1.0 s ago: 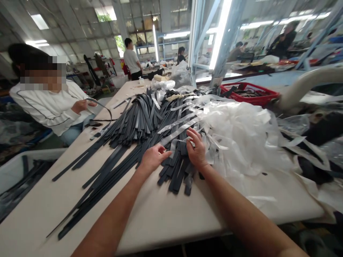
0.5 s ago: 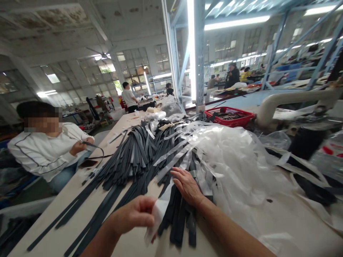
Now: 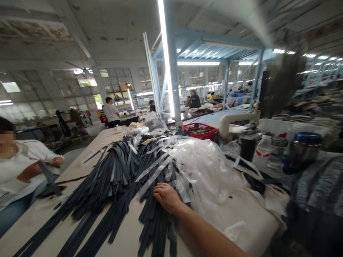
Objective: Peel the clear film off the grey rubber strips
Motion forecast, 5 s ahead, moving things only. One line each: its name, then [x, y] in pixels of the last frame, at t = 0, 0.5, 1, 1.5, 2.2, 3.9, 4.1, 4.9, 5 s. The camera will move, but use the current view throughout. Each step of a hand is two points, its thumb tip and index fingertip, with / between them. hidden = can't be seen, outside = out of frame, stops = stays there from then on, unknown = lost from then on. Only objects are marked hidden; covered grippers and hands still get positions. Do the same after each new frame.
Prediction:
right hand: [155, 194]/[153, 196] [121, 232]/[113, 231] outside outside outside [161, 182]/[156, 189] [154, 189]/[151, 193] outside outside

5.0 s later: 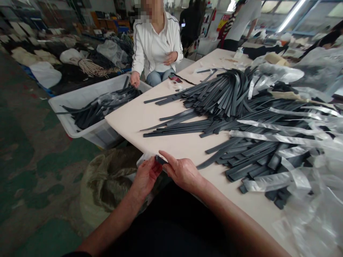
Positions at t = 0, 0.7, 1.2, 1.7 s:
clear plastic film sleeve: [144, 159] [138, 155] [140, 158] [112, 149]
grey rubber strip: [162, 161] [162, 159] [161, 165] [170, 170]
left hand: [155, 157]/[155, 158] [152, 157]/[154, 156] [144, 157]/[145, 155] [138, 155]/[138, 154]
right hand: [165, 165]/[161, 152] [171, 161]/[164, 149] [171, 161]/[163, 153] [175, 171]/[165, 163]

